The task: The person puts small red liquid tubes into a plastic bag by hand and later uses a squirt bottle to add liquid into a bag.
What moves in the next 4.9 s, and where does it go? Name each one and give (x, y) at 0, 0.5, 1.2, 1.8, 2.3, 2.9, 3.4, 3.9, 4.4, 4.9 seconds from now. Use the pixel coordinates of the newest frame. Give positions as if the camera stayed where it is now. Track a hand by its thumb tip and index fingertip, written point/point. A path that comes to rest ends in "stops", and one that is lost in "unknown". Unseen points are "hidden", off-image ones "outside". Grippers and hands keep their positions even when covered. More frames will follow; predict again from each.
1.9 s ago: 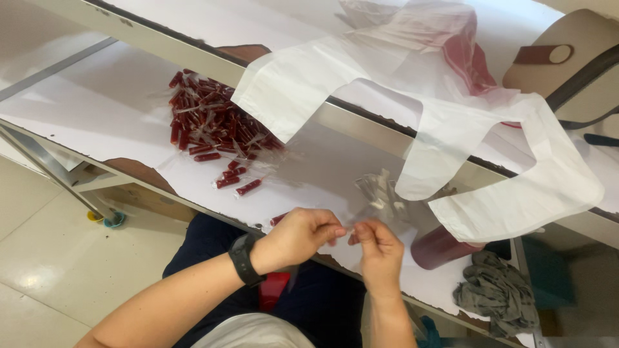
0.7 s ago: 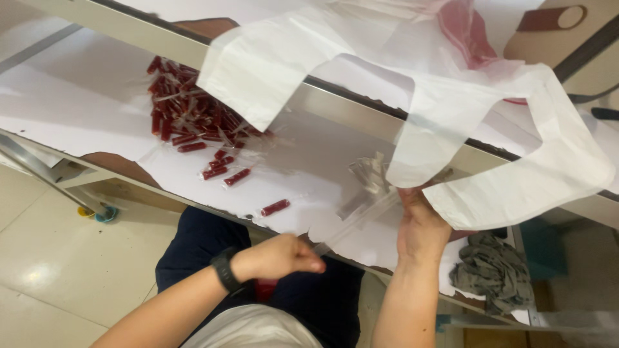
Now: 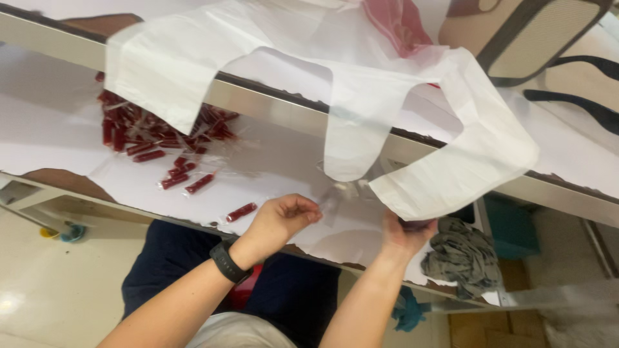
squeeze bottle of red liquid: (414, 220) (378, 213) (329, 181) (322, 174) (313, 172) (306, 171) (307, 173) (297, 172) stops
narrow clear plastic tube bag: (325, 206) (311, 234) (272, 251) (273, 255) (270, 245) (275, 242) (274, 237) (281, 229) (286, 227) (288, 228)
left hand: (314, 216)/(318, 211) (302, 233)/(306, 227) (306, 218)/(307, 197) (305, 219)/(304, 189) (294, 219)/(290, 192) (294, 220)/(289, 194) (291, 220)/(287, 193) (291, 212)/(292, 185) (292, 216)/(295, 187) (292, 216)/(299, 185)
right hand: (443, 216)/(439, 199) (430, 203)/(399, 179) (354, 165)/(362, 153) (346, 158)/(352, 150) (336, 156)/(344, 147) (323, 158)/(338, 144) (319, 161)/(333, 149) (308, 161)/(330, 142) (309, 160)/(336, 141) (313, 159)/(340, 140)

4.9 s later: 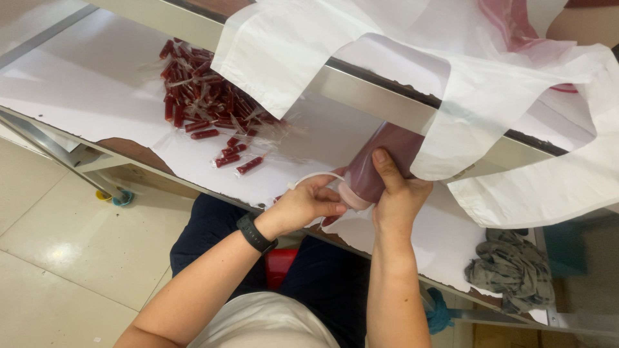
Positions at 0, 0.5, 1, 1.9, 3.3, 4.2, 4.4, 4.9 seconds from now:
squeeze bottle of red liquid: (381, 165) (385, 168) (445, 212) (457, 219) stops
narrow clear plastic tube bag: (330, 219) (331, 221) (285, 197) stops
narrow clear plastic tube bag: hidden hidden hidden hidden hidden (317, 236) (341, 200) (373, 213)
left hand: (343, 208)/(350, 177) (344, 207)/(350, 174) (289, 177)/(295, 145) (399, 160)/(402, 157) (338, 206)/(342, 208) (341, 201)/(344, 210) (341, 201)/(349, 205) (340, 255)/(345, 250)
right hand: (378, 153)/(405, 136) (393, 149)/(414, 137) (467, 211)/(440, 193) (429, 233)/(425, 220) (346, 216)/(356, 182) (365, 189)/(361, 189) (365, 186)/(369, 187) (410, 171)/(432, 152)

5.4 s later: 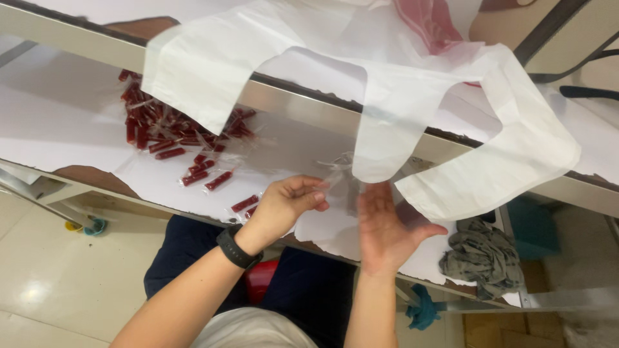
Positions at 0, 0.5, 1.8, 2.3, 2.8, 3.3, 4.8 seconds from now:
squeeze bottle of red liquid: (403, 211) (404, 207) (345, 180) (342, 177) stops
narrow clear plastic tube bag: (331, 184) (324, 214) (286, 257) (286, 253) (290, 244) (298, 239) (306, 233)
left hand: (320, 194)/(326, 182) (318, 222)/(321, 216) (317, 227)/(316, 188) (314, 221)/(304, 182) (313, 225)/(312, 198) (311, 221)/(311, 194) (314, 221)/(321, 184)
right hand: (442, 229)/(386, 180) (448, 209)/(431, 188) (358, 166)/(367, 155) (351, 165)/(365, 150) (347, 166)/(357, 153) (346, 166)/(359, 151) (340, 164)/(364, 148)

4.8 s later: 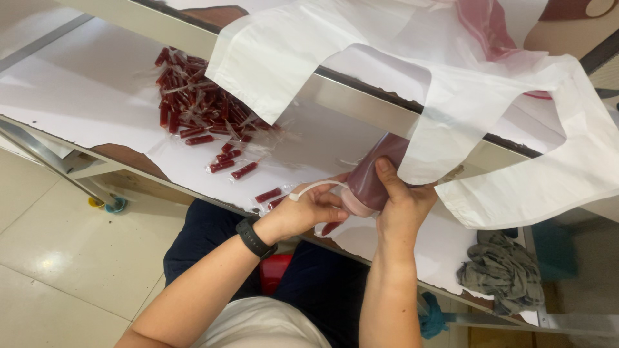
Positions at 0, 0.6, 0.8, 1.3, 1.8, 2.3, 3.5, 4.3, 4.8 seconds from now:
squeeze bottle of red liquid: (377, 175) (381, 177) (417, 191) (441, 229) (447, 230) stops
narrow clear plastic tube bag: (331, 227) (329, 231) (307, 220) (296, 214) (286, 208) (278, 203) stops
narrow clear plastic tube bag: hidden hidden hidden hidden hidden hidden hidden (339, 181) (338, 201)
left hand: (344, 216)/(354, 180) (347, 218)/(355, 181) (324, 209)/(335, 169) (354, 177)/(353, 172) (390, 165)/(383, 161) (393, 156)/(382, 156) (329, 188)/(335, 181) (340, 177)/(344, 183) (337, 207)/(339, 209)
right hand: (380, 162)/(404, 148) (393, 162)/(417, 149) (456, 180)/(432, 156) (467, 227)/(444, 208) (443, 231)/(421, 218) (418, 225)/(415, 218) (379, 163)/(386, 162) (331, 202)/(333, 201) (339, 200)/(338, 198)

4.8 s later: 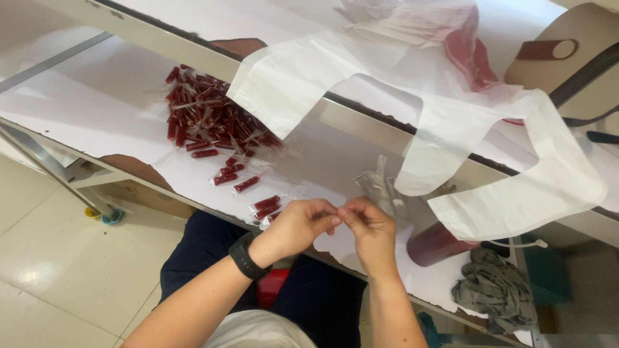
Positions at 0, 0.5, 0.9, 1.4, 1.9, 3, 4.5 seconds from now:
squeeze bottle of red liquid: (438, 244) (438, 244) (438, 244) (438, 244) (438, 244) (422, 239) (396, 204)
narrow clear plastic tube bag: (339, 213) (329, 210) (336, 216) (356, 218) (359, 216) (354, 241) (306, 267)
left hand: (338, 219)/(339, 220) (325, 207)/(329, 211) (331, 218)/(338, 229) (351, 249)/(352, 248) (365, 226)/(367, 228) (348, 239)/(351, 236) (355, 238)/(356, 213)
right hand: (340, 212)/(339, 211) (363, 207)/(357, 192) (363, 203)/(355, 205) (364, 199)/(367, 198) (360, 205)/(365, 203) (458, 238)/(448, 217) (413, 195)/(413, 183)

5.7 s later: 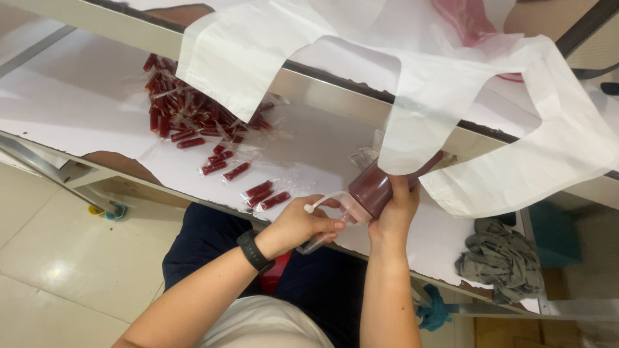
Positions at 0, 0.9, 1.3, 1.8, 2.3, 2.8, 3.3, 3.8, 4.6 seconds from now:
squeeze bottle of red liquid: (383, 182) (378, 179) (379, 180) (377, 181) (378, 182) (378, 182) (379, 182) (427, 204) (439, 224)
narrow clear plastic tube bag: (315, 242) (322, 235) (327, 232) (329, 231) (331, 232) (334, 236) (332, 237) (329, 211) (324, 235)
left hand: (341, 225)/(341, 208) (341, 228)/(351, 197) (342, 222)/(348, 205) (341, 224)/(348, 192) (343, 226)/(358, 196) (345, 226)/(359, 206) (346, 224)/(359, 198) (331, 192)/(341, 166) (338, 207)/(350, 216)
right hand: (396, 167)/(403, 156) (387, 165)/(398, 154) (394, 165)/(400, 155) (386, 167)/(407, 151) (387, 167)/(414, 150) (389, 166)/(421, 146) (390, 163)/(425, 143) (462, 211)/(444, 196) (360, 172)/(356, 172)

